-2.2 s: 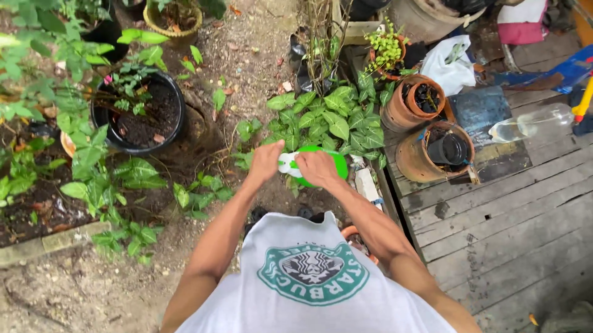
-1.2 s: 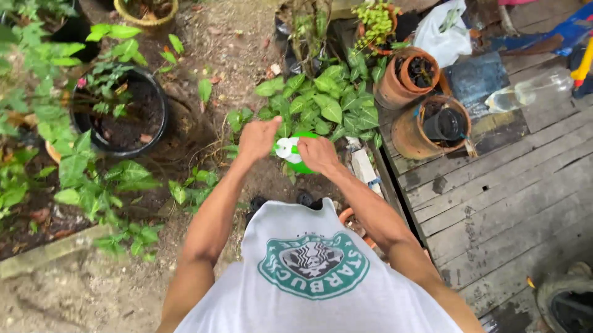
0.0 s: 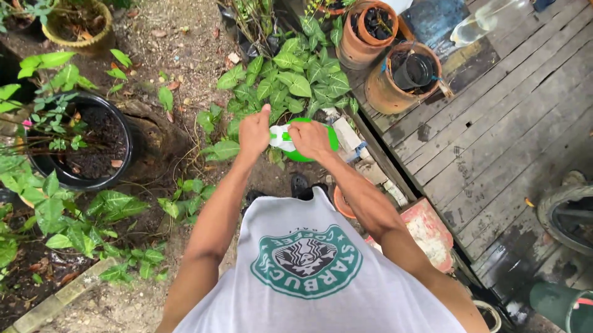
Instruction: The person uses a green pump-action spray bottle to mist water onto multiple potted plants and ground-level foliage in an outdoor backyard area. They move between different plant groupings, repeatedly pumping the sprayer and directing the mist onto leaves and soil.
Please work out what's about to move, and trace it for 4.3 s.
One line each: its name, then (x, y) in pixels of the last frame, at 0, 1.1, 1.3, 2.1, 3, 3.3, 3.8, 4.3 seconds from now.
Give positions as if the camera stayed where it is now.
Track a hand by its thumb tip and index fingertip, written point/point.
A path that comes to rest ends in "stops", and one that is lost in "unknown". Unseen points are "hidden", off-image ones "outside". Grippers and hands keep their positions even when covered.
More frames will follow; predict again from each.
green pump spray bottle: (302, 141) (299, 137) (289, 132) (290, 130) (296, 132) (295, 133) (289, 137) (292, 140)
left hand: (268, 109)/(265, 135) (255, 105)/(252, 126) (226, 138)/(232, 157) (240, 164)/(245, 173) (248, 168)/(252, 176) (250, 168)/(254, 175) (253, 112)/(258, 107) (255, 102)/(259, 102)
right hand: (291, 130)/(295, 138) (308, 110)/(305, 116) (299, 107)/(299, 117) (295, 102)/(296, 113) (297, 103)/(299, 115) (296, 105)/(298, 117) (292, 112)/(294, 124) (296, 115)/(299, 126)

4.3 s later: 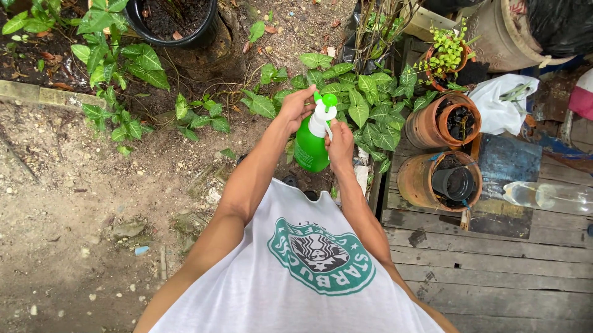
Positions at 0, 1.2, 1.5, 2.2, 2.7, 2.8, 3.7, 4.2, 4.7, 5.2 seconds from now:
green pump spray bottle: (314, 138) (316, 135) (316, 133) (319, 127) (320, 125) (320, 125) (319, 119) (320, 120) (307, 121) (289, 117)
left hand: (314, 85)/(317, 89) (320, 80)/(320, 86) (316, 82)/(325, 84) (322, 76)/(321, 78) (323, 74)/(325, 76) (324, 74)/(325, 73) (326, 69)/(326, 66) (305, 67)/(310, 71) (278, 77)/(279, 77) (307, 73)/(298, 80)
right hand: (334, 120)/(328, 131) (336, 119)/(330, 129) (336, 118)/(330, 129) (339, 114)/(332, 125) (340, 111)/(333, 122) (341, 110)/(333, 121) (345, 105)/(335, 119) (342, 106)/(335, 116) (325, 105)/(320, 115) (306, 99)/(307, 114)

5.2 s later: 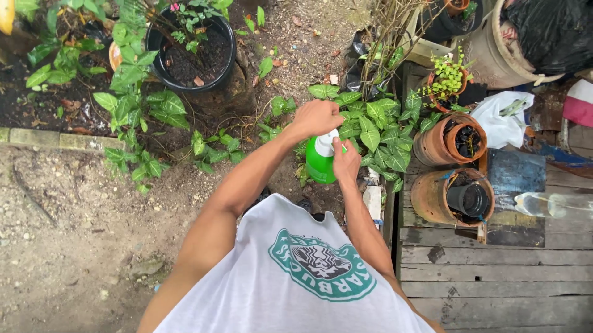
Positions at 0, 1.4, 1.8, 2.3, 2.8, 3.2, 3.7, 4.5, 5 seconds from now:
green pump spray bottle: (322, 155) (316, 146) (335, 137) (344, 141) (349, 148) (347, 146) (334, 134) (323, 131) (327, 135)
left hand: (340, 117)/(332, 123) (328, 87)/(322, 102) (277, 121)/(273, 130) (325, 111)/(325, 109) (359, 100)/(354, 95) (356, 99)/(345, 97) (311, 91)/(308, 90) (323, 83)/(314, 82) (329, 87)/(321, 85)
right hand: (337, 138)/(337, 150) (342, 130)/(336, 138) (360, 131)/(354, 138) (370, 136)/(363, 144) (375, 145)/(368, 151) (374, 142)/(366, 149) (360, 127)/(352, 134) (349, 124)/(342, 132) (353, 126)/(346, 134)

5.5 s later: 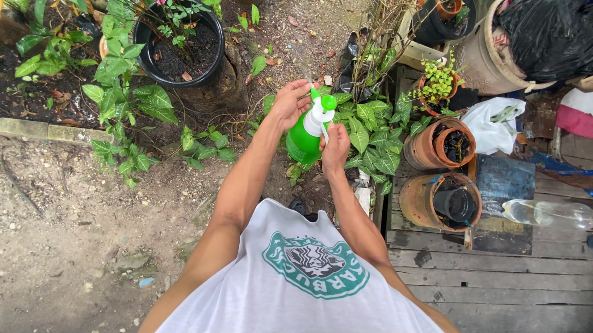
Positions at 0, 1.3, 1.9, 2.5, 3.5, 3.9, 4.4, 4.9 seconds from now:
green pump spray bottle: (308, 131) (317, 161) (315, 157) (270, 177) (111, 258) (88, 272) (77, 203) (57, 175)
left hand: (312, 84)/(306, 81) (299, 97)/(292, 121) (269, 124)/(260, 150) (207, 141)/(208, 172) (35, 277)/(74, 274) outside/(30, 320) outside outside
right hand: (332, 124)/(326, 131) (324, 140)/(329, 152) (318, 137)/(323, 144) (274, 151)/(281, 156) (103, 238)/(115, 233) (80, 250)/(93, 244) (79, 179)/(93, 178) (41, 156)/(60, 156)

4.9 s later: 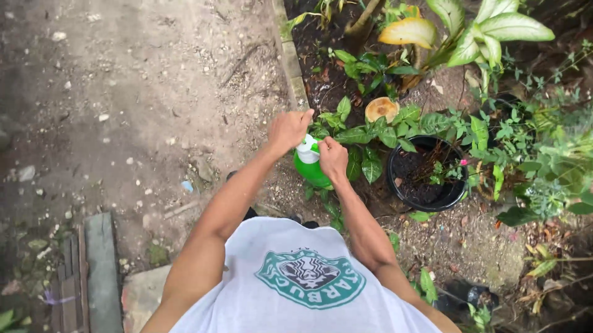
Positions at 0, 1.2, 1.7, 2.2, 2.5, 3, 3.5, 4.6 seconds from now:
green pump spray bottle: (312, 162) (304, 111) (304, 83) (297, 69) (288, 63) (279, 57) (279, 48) (264, 108)
left hand: (312, 113)/(298, 133) (255, 72)/(256, 75) (322, 61)/(326, 66) (318, 48)/(320, 55) (311, 42)/(315, 50) (304, 36)/(308, 45) (280, 26)/(282, 38) (253, 56)/(254, 61)
right hand: (320, 142)/(321, 149) (325, 102)/(320, 109) (322, 69)/(315, 76) (312, 56)/(306, 62) (303, 52)/(298, 57) (295, 48)/(289, 52) (301, 53)/(296, 55) (277, 115)/(274, 118)

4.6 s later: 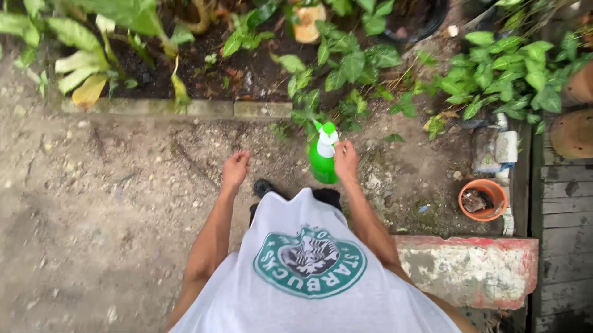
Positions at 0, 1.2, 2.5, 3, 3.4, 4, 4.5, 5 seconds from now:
green pump spray bottle: (324, 155) (350, 136) (127, 143) (91, 112) (50, 96) (21, 111) outside outside
left hand: (249, 154)/(250, 154) (261, 154)/(261, 156) (85, 171)/(122, 170) (47, 122)/(79, 138) outside/(41, 116) outside/(25, 116) outside/(5, 122) outside
right hand: (338, 144)/(337, 148) (366, 121)/(364, 128) (138, 94)/(131, 104) (116, 67)/(109, 81) (84, 55)/(76, 70) (57, 89)/(42, 99) (30, 113)/(17, 120) outside

